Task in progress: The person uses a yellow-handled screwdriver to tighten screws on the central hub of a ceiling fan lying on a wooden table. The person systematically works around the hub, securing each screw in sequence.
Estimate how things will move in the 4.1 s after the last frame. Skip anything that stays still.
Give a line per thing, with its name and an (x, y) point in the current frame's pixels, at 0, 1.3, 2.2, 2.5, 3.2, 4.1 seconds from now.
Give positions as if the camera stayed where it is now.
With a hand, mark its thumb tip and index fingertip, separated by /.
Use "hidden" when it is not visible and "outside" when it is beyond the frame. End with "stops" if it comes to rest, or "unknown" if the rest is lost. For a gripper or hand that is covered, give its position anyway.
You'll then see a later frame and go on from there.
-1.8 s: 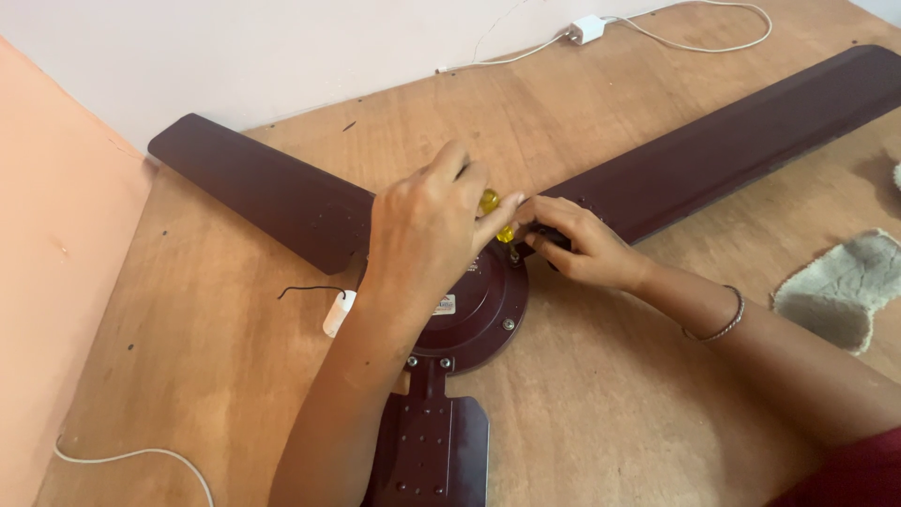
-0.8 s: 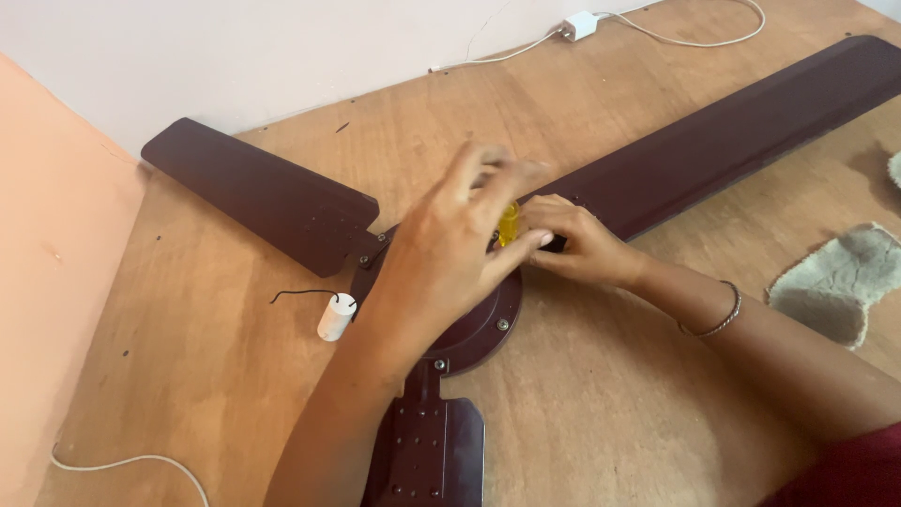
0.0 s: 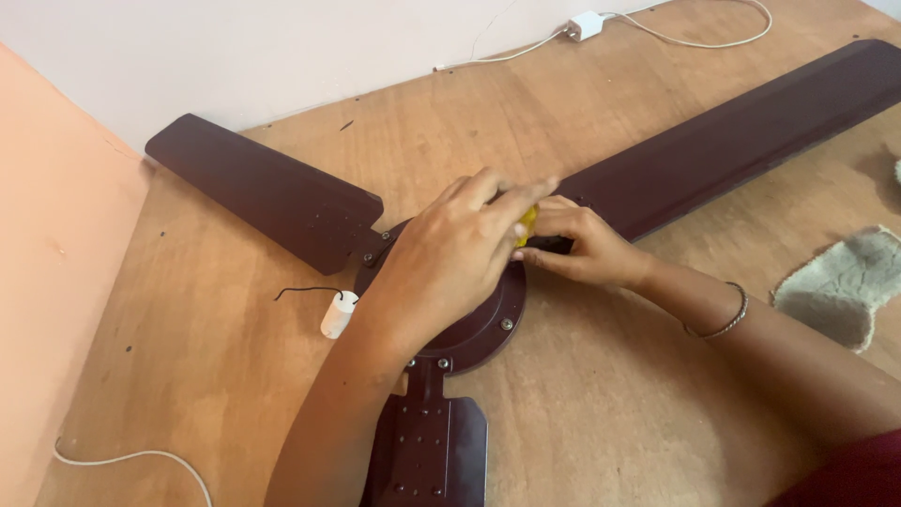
yellow-handled screwdriver: (525, 225) hidden (476, 229) (320, 239) (310, 222) (319, 225)
left hand: (524, 239)/(541, 184) (518, 248)/(531, 216) (486, 208)/(480, 177) (311, 200)/(274, 187) (314, 205)/(289, 205) (326, 208)/(299, 208)
right hand: (522, 260)/(512, 240) (521, 266)/(511, 249) (522, 290)/(506, 278) (510, 259)/(487, 258) (383, 234)/(373, 235) (385, 235)/(376, 237)

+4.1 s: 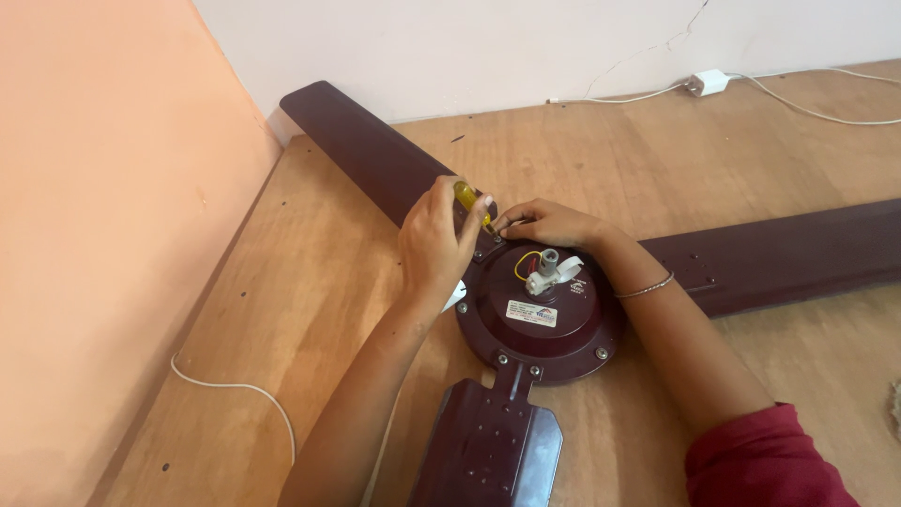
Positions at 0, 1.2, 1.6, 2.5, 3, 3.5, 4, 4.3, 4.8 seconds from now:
yellow-handled screwdriver: (477, 210) hidden (512, 187) (494, 183) (492, 205) (485, 203) (489, 199) (487, 208) (479, 207)
left hand: (489, 196)/(464, 192) (509, 156)/(513, 166) (515, 189)/(525, 155) (513, 182)/(481, 150) (498, 188)/(501, 168) (501, 179)/(476, 171) (507, 188)/(469, 166) (502, 192)/(492, 174) (501, 199)/(476, 165)
right hand: (507, 235)/(496, 236) (508, 216)/(507, 206) (502, 228)/(497, 209) (498, 223)/(494, 198) (495, 230)/(498, 215) (495, 235)/(488, 212) (494, 228)/(490, 210) (497, 234)/(486, 212) (494, 235)/(492, 223)

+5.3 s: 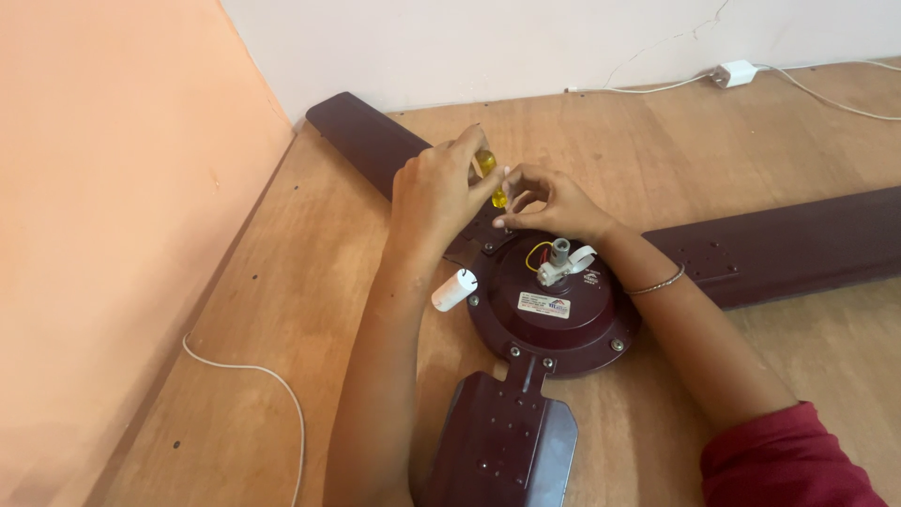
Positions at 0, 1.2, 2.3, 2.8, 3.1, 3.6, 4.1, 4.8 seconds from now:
left hand: (503, 168)/(477, 158) (486, 173)/(499, 163) (499, 165)/(470, 166) (499, 174)/(506, 135) (498, 164)/(474, 160) (497, 165)/(463, 169) (492, 163)/(466, 165) (522, 183)/(513, 164)

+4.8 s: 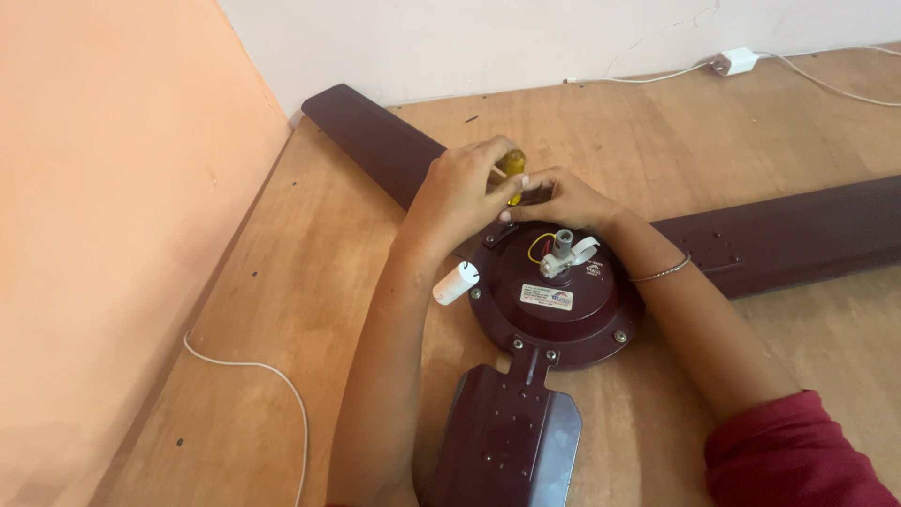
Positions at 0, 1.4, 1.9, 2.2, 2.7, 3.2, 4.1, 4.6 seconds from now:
yellow-handled screwdriver: (514, 183) (484, 188) (486, 189) (486, 189) (487, 193) (484, 198) (494, 190) (487, 189)
left hand: (523, 176)/(515, 157) (496, 168)/(475, 162) (496, 167)/(475, 162) (496, 168)/(477, 163) (500, 177)/(488, 165) (500, 178)/(466, 174) (498, 173)/(509, 137) (485, 170)/(487, 148)
right hand: (509, 219)/(499, 208) (508, 228)/(494, 215) (507, 209)/(495, 211) (507, 207)/(495, 209) (507, 219)/(494, 201) (500, 228)/(490, 216) (491, 233)/(493, 216) (513, 207)/(494, 197)

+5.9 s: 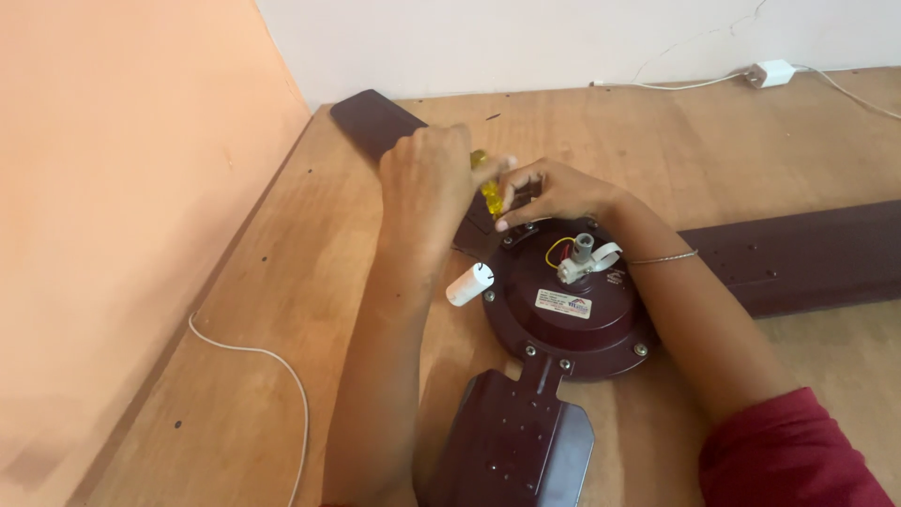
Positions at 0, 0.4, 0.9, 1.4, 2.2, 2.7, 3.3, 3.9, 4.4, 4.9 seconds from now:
yellow-handled screwdriver: (490, 192) (501, 194) (500, 196) (498, 183) (491, 197) (504, 196) (506, 196) (507, 199) (499, 197) (502, 192)
left hand: (506, 167)/(460, 159) (502, 166)/(508, 145) (516, 163)/(476, 159) (515, 212)/(499, 112) (504, 154)/(460, 168) (508, 173)/(489, 166) (513, 180)/(502, 169) (519, 185)/(498, 180) (490, 177)/(508, 151) (518, 161)/(487, 155)

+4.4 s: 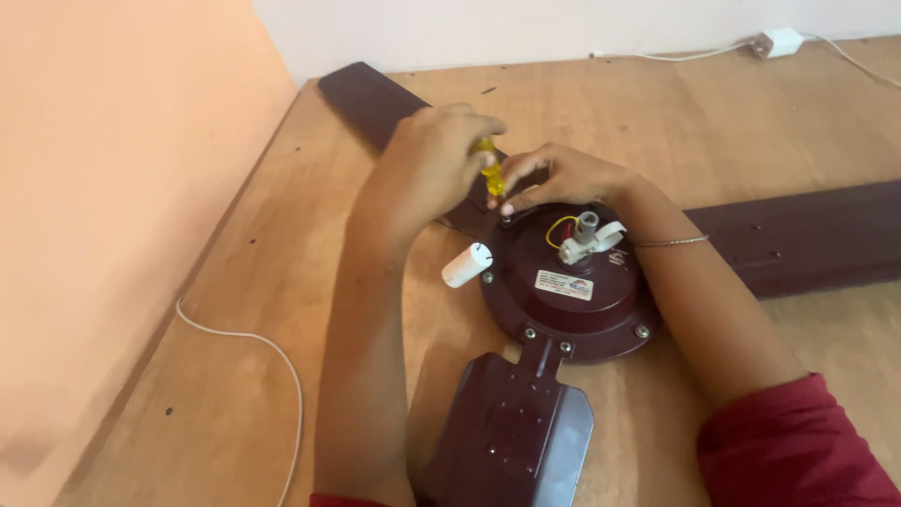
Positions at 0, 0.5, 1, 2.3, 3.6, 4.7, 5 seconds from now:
yellow-handled screwdriver: (491, 173) (494, 168) (495, 168) (514, 155) (502, 162) (511, 161) (519, 169)
left hand: (482, 151)/(499, 123) (510, 133)/(478, 127) (505, 138)/(484, 132) (526, 130)/(507, 116) (512, 119)/(468, 136) (515, 133)/(491, 128) (507, 130)/(496, 123)
right hand: (510, 213)/(496, 205) (505, 208)/(501, 202) (504, 209)/(499, 203) (515, 173)/(503, 173) (510, 192)/(491, 154) (525, 182)/(507, 151) (520, 187)/(509, 160)

